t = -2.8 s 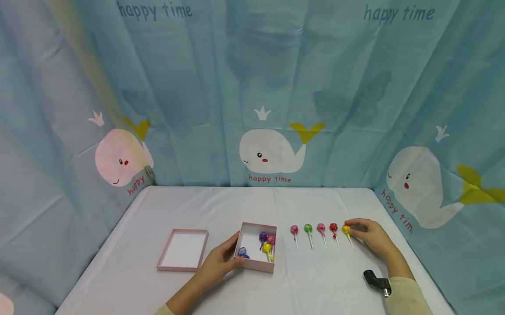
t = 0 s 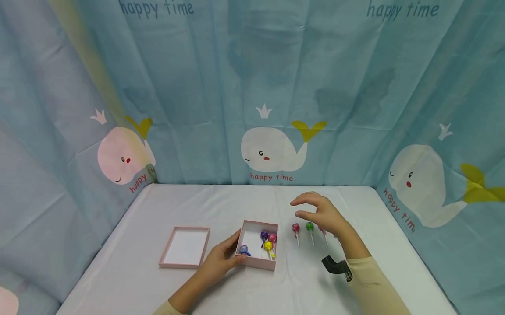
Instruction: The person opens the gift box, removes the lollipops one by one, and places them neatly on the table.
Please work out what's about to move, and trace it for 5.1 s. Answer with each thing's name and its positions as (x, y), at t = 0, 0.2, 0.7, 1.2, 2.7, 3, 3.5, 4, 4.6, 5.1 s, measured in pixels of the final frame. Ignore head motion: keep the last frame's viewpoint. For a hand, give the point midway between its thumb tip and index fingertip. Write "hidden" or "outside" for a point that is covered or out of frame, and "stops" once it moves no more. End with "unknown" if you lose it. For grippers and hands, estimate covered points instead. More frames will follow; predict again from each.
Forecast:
blue lollipop: (245, 250) (245, 250) (245, 250) (245, 250) (243, 249) (243, 249) (244, 247) (249, 234) (265, 226) (282, 232)
right hand: (289, 211) (277, 213) (253, 223) (243, 235) (237, 252) (238, 252) (236, 248) (241, 233) (260, 226) (277, 232)

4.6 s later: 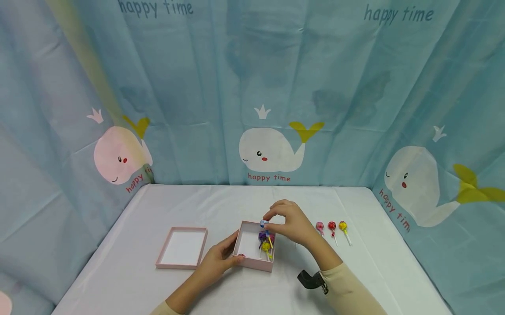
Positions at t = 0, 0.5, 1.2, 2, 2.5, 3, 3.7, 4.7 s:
blue lollipop: (264, 226) (281, 231) (299, 249) (299, 255) stops
right hand: (259, 226) (276, 232) (294, 249) (296, 256) (295, 257) (294, 256) (284, 240) (243, 241)

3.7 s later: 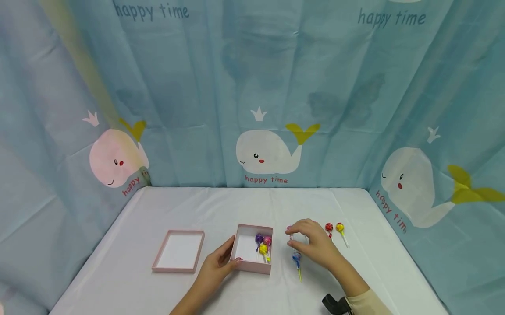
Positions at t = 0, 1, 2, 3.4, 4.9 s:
pink lollipop: (239, 258) (239, 258) (239, 258) (241, 258) (259, 230)
right hand: (281, 241) (240, 244) (233, 258) (235, 264) (252, 230)

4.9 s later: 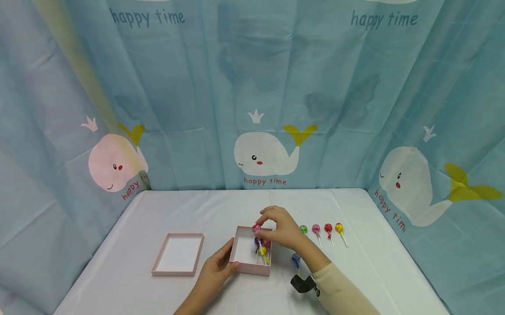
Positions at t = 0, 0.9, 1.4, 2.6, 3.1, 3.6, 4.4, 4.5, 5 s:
pink lollipop: (257, 231) (288, 231) (303, 238) (313, 253) (314, 257) (314, 258) (309, 256) stops
right hand: (250, 231) (281, 231) (298, 238) (308, 253) (308, 257) (308, 256) (287, 231) (280, 230) (259, 234)

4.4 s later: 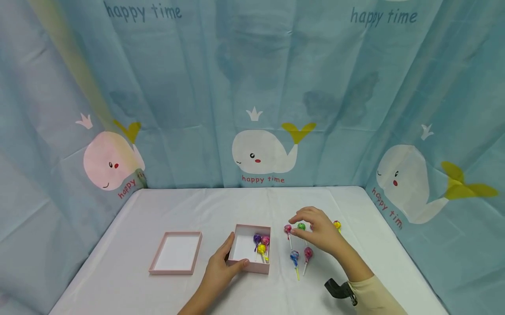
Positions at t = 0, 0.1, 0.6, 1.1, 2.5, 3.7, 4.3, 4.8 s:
yellow lollipop: (262, 250) (262, 250) (262, 250) (262, 250) (256, 248) (294, 235) (304, 244) (315, 246)
right hand: (285, 230) (279, 228) (257, 233) (253, 245) (249, 252) (288, 236) (298, 245) (310, 246)

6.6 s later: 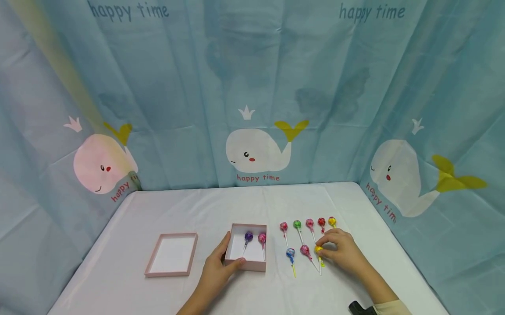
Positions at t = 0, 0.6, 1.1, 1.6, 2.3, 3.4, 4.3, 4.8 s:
right hand: (314, 252) (314, 252) (312, 249) (316, 248) (316, 249) (263, 218) (242, 236) (239, 242)

